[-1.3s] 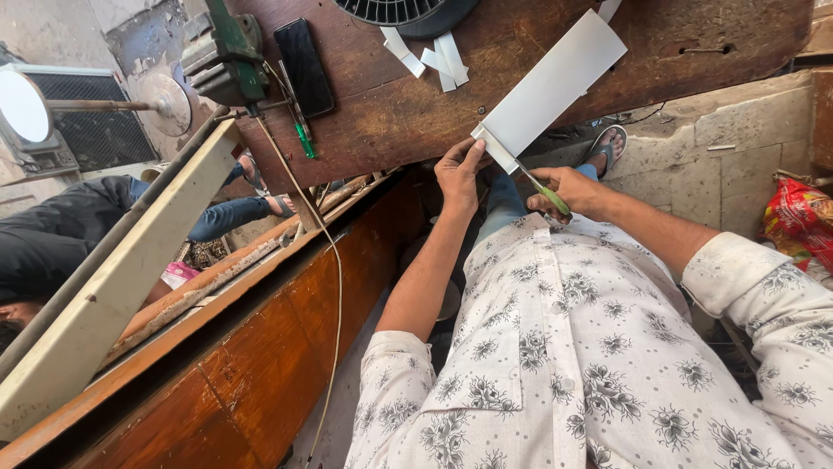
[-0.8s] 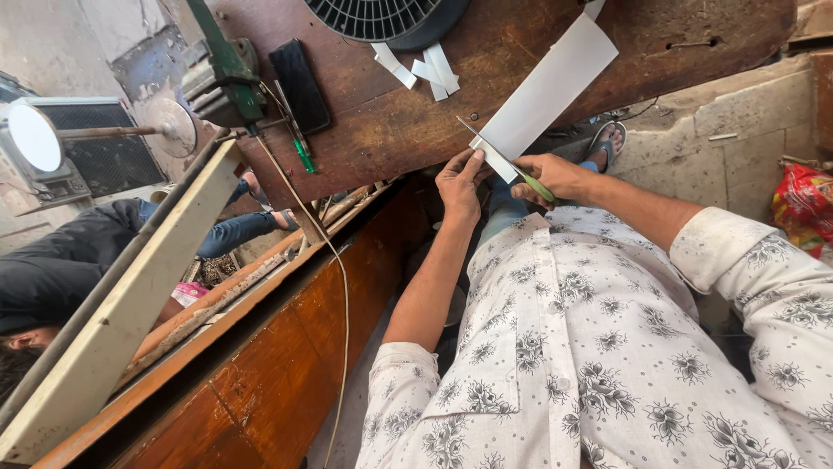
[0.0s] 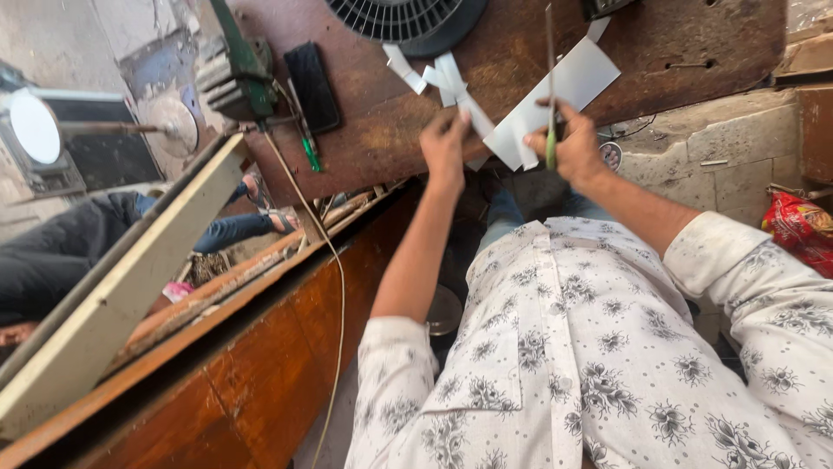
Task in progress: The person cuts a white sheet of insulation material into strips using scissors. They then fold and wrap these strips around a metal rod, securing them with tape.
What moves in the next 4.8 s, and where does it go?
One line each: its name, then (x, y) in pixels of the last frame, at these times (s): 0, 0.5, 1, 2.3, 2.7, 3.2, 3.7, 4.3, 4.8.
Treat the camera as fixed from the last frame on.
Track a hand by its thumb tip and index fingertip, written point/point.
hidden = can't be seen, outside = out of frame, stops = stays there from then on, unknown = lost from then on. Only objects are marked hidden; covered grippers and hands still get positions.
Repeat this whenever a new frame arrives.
green-handled scissors: (552, 102) (540, 125) (524, 127) (534, 195) (533, 195) (538, 196) (537, 191) (521, 170) (538, 130)
white template strip: (527, 154) (527, 166) (519, 172) (510, 172) (511, 174) (503, 160) (509, 161) (507, 166) (514, 166)
white insulation strip: (476, 115) (445, 81) stops
left hand: (466, 116)/(464, 116) (501, 164)/(502, 163) (499, 164)/(500, 159) (496, 157)/(495, 155) (496, 160)/(496, 158) (484, 144)/(485, 140) (488, 149)/(489, 145) (489, 153)/(490, 149) (498, 153)/(497, 152)
right hand: (525, 143)/(533, 108) (530, 162)/(534, 129) (518, 167)/(520, 134) (527, 222)/(520, 197) (529, 227)/(522, 198) (536, 230)/(528, 202) (529, 213)/(521, 191) (519, 198)/(509, 173) (523, 167)/(522, 132)

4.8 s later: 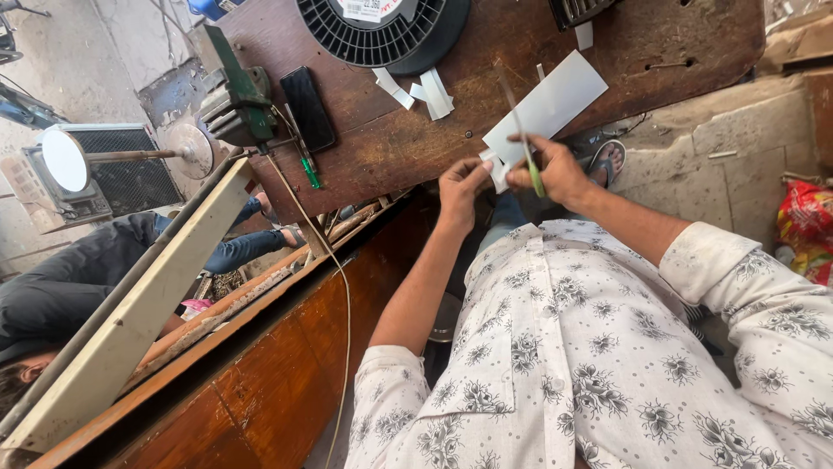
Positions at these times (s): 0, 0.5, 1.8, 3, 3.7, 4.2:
green-handled scissors: (523, 138) (543, 80) (506, 128) (522, 194) (521, 197) (526, 207)
white insulation sheet: (547, 107) (545, 111) (521, 113) (526, 112) (527, 114) (527, 120)
white insulation strip: (491, 160) (470, 109) (444, 83) stops
left hand: (487, 163)/(486, 162) (458, 107)/(455, 100) (488, 171)/(490, 165) (484, 165)/(485, 162) (486, 167)/(486, 164) (469, 152)/(470, 148)
right hand: (510, 176)/(508, 141) (526, 100)/(549, 67) (494, 168)/(501, 133) (517, 222)/(514, 198) (519, 232)/(516, 201) (521, 236)/(517, 208)

